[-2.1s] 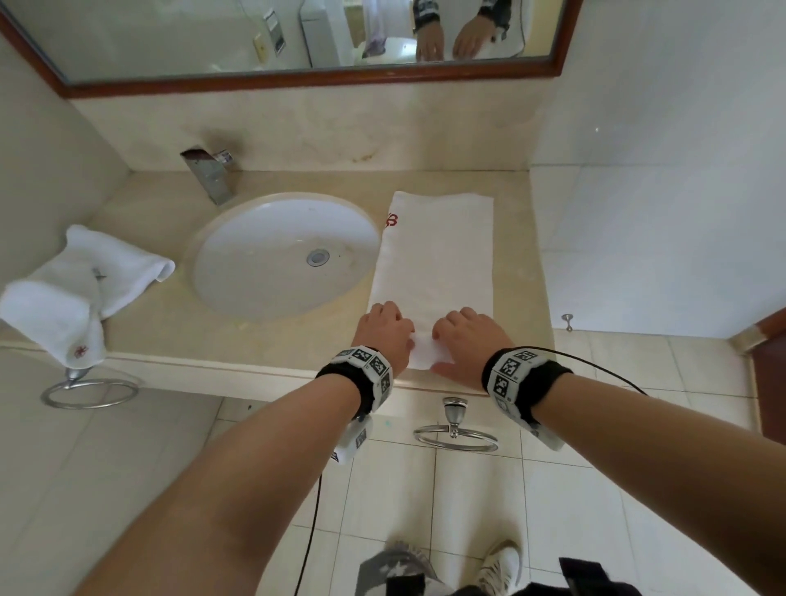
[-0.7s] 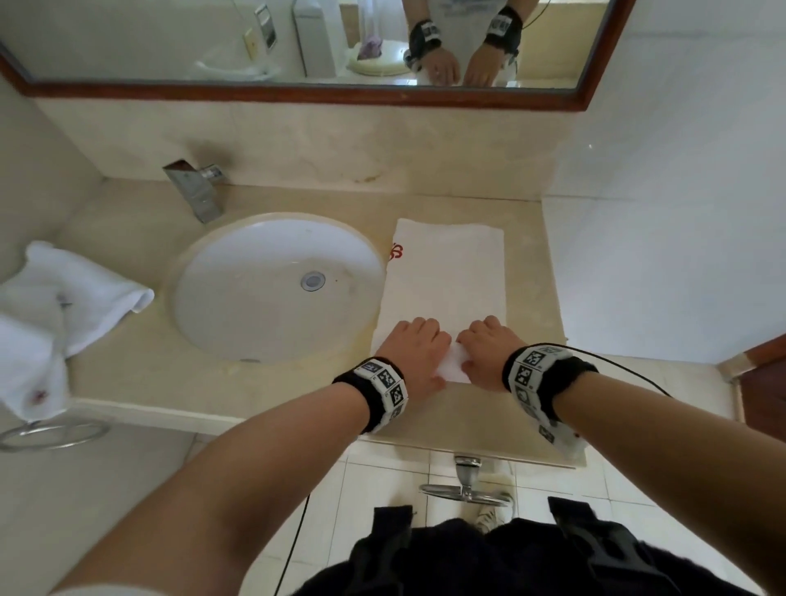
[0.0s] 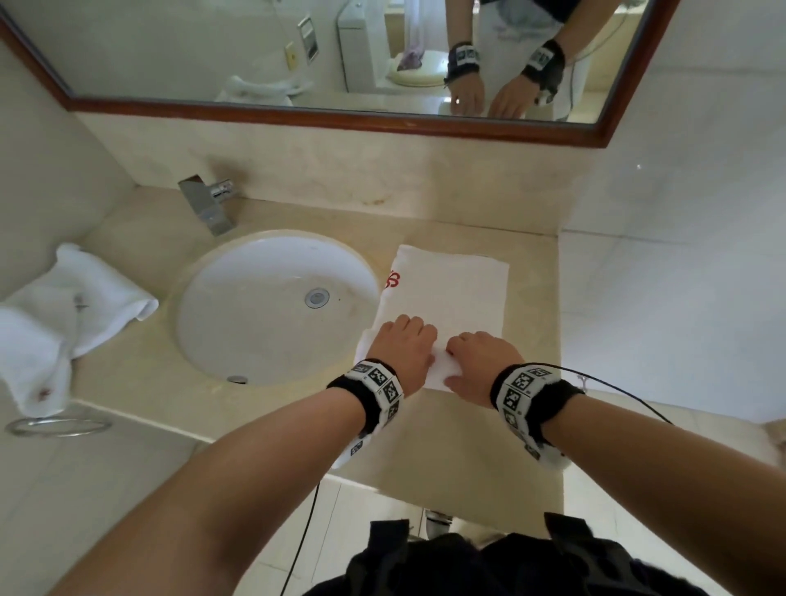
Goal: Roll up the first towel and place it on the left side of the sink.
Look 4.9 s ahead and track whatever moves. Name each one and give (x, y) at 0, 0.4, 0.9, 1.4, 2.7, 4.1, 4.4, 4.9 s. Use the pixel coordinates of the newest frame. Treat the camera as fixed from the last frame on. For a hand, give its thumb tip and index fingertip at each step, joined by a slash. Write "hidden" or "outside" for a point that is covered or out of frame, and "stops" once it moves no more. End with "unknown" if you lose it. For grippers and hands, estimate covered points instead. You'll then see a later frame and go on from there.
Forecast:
white towel with large red emblem: (440, 320) (437, 305) (432, 292) (433, 281) (441, 277) (441, 266) (439, 264) (414, 279)
left hand: (429, 353)/(429, 338) (435, 342)/(431, 323) (428, 328)/(433, 302) (428, 289)/(427, 276) (422, 291)/(435, 261) (423, 277)/(433, 254) (419, 256)/(430, 246) (383, 277)/(398, 266)
right hand: (445, 373)/(452, 353) (450, 337)/(455, 316) (446, 313)/(453, 297) (438, 299)/(451, 275) (443, 300)/(453, 266) (448, 283)/(452, 253) (448, 288)/(454, 248) (434, 302)/(437, 267)

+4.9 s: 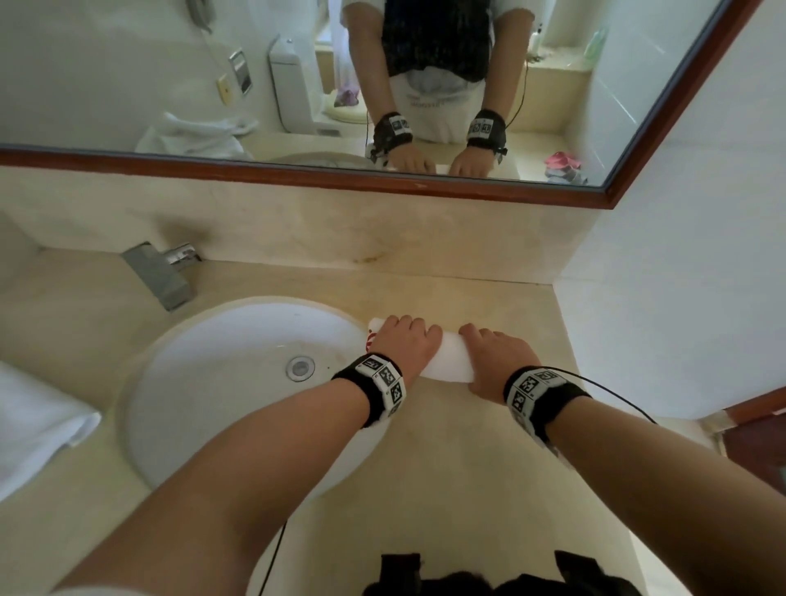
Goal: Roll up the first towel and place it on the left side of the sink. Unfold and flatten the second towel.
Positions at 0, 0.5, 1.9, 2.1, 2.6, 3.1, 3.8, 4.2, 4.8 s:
white towel with large red emblem: (442, 353) (336, 425) (54, 293) (57, 269) (77, 258) (78, 261) (81, 259) stops
left hand: (408, 356)/(422, 340) (292, 463)/(306, 410) (1, 302)/(18, 279) outside/(18, 259) (44, 246)/(59, 240) (45, 254)/(58, 239) (40, 287)/(52, 254) outside/(10, 279) outside
right hand: (467, 377)/(463, 336) (375, 454)/(359, 403) (69, 300)/(60, 271) (66, 277)/(58, 244) (94, 275)/(96, 252) (90, 257)/(98, 247) (94, 280)/(80, 237) (51, 320)/(43, 288) outside

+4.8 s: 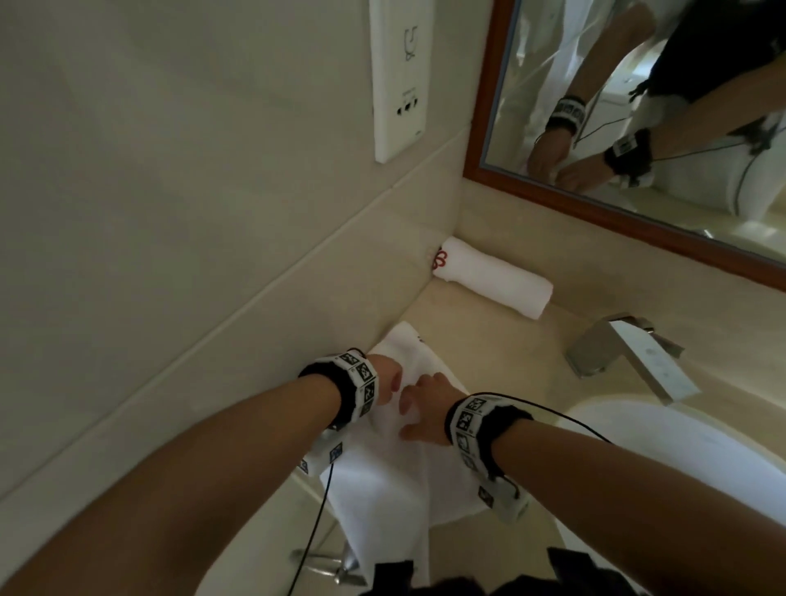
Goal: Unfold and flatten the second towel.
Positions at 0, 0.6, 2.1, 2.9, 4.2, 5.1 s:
white square towel with small red emblem: (381, 492) (402, 476) outside outside outside outside
left hand: (384, 395)/(393, 383) (444, 444)/(438, 415) outside outside outside outside
right hand: (396, 434)/(398, 402) (421, 497)/(424, 458) outside outside outside outside

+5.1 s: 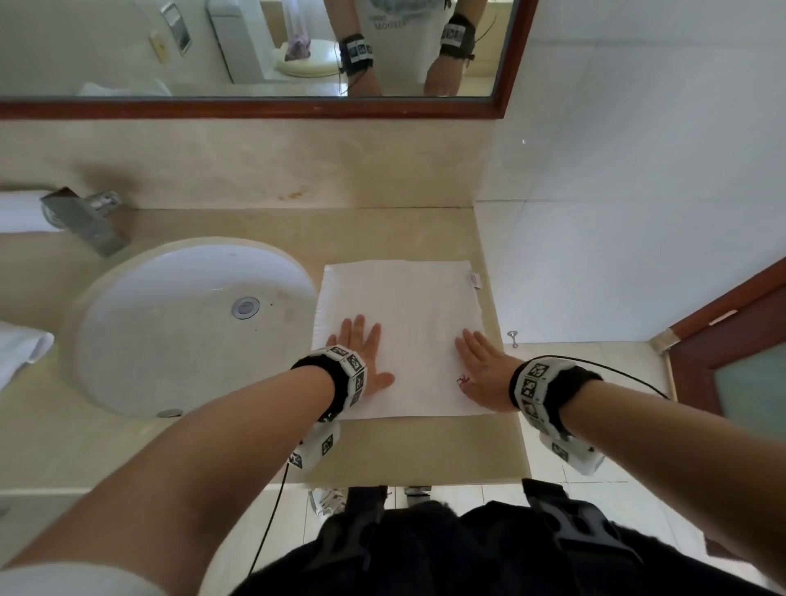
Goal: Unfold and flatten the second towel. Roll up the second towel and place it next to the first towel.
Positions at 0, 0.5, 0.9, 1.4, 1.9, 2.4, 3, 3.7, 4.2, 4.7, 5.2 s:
left hand: (392, 375)/(376, 321) (395, 370)/(378, 321) (385, 312)/(369, 277) (358, 282)/(338, 251) (383, 339)/(387, 323) (390, 408)/(386, 394) (387, 384)/(387, 381) (388, 387)/(384, 389) (384, 394)/(378, 416) (385, 382)/(388, 378) (375, 379)/(383, 375)
right hand: (465, 382)/(463, 337) (426, 391)/(434, 338) (391, 307)/(409, 270) (410, 287)/(437, 255) (421, 356)/(430, 298) (446, 412)/(444, 397) (436, 390)/(430, 383) (430, 382)/(437, 379) (445, 379)/(440, 376) stops

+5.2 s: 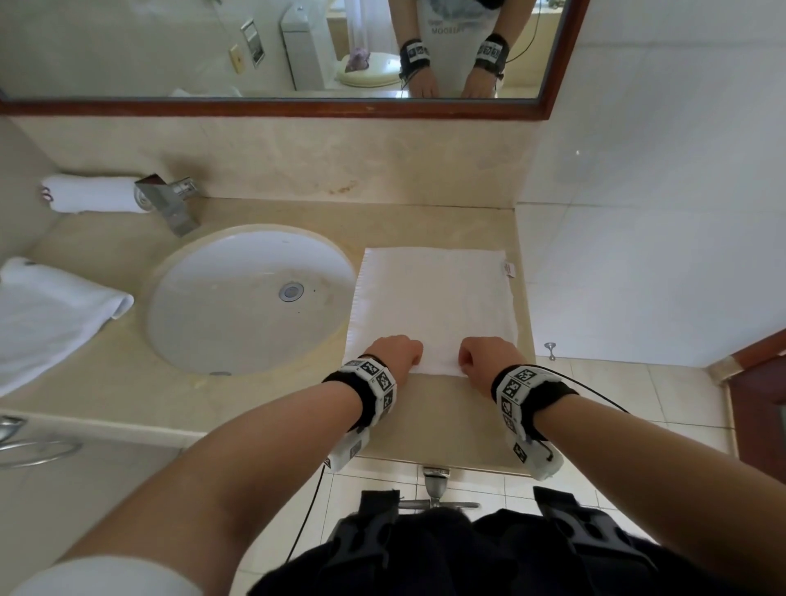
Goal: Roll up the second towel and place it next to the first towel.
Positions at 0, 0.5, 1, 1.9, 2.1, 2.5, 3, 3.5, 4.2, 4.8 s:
white square towel with small red emblem: (434, 311) (433, 308) (433, 305) (432, 302) (431, 301) (424, 298) (420, 293) (420, 290) stops
left hand: (403, 360)/(411, 359) (407, 354)/(410, 356) (410, 356)/(410, 355) (377, 346)/(386, 349) (376, 348)/(382, 350) (381, 351)/(382, 357) (372, 341)/(376, 342) (380, 334)/(383, 337) (372, 327)/(382, 328) (361, 354)/(369, 351)
right hand: (473, 361)/(463, 365) (470, 356)/(461, 360) (467, 358)/(462, 357) (463, 344)/(455, 348) (467, 341)/(453, 338) (455, 343)/(452, 345) (454, 340)/(452, 342) (452, 329)/(452, 336) (456, 328)/(453, 328) (454, 326)/(451, 326)

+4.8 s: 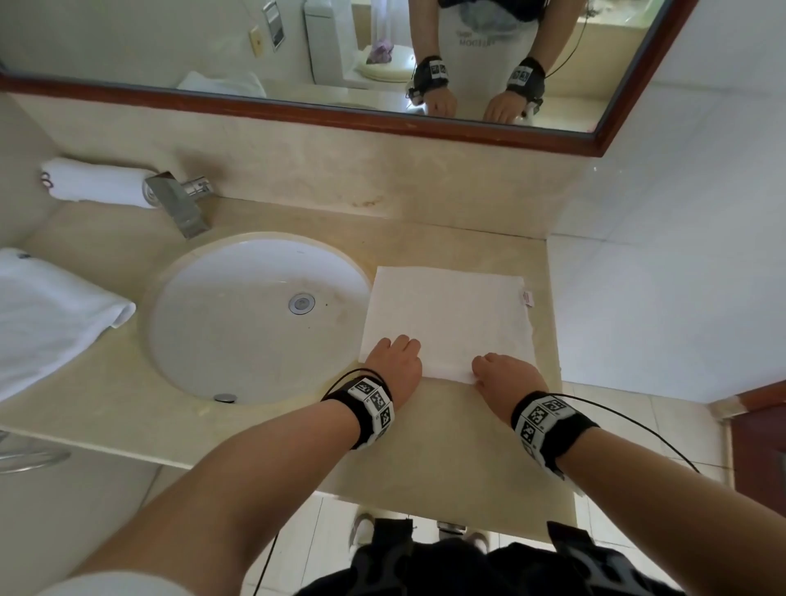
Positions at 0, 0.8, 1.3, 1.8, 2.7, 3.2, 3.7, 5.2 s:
white square towel with small red emblem: (448, 324) (448, 330) (451, 329) (454, 326) (451, 322) (453, 326) (455, 326) (454, 343)
left hand: (381, 394)/(391, 393) (381, 393)/(387, 392) (396, 353)/(401, 358) (400, 337)/(407, 341) (408, 338)/(409, 341) (406, 338)/(411, 340) (402, 339)/(409, 342) (419, 345)/(415, 343)
right hand: (483, 372)/(478, 369) (480, 367)/(480, 371) (484, 368)/(477, 365) (476, 370)/(477, 363) (476, 353)/(481, 355) (487, 354)/(481, 349) (494, 360)/(480, 353) (474, 359)/(479, 361)

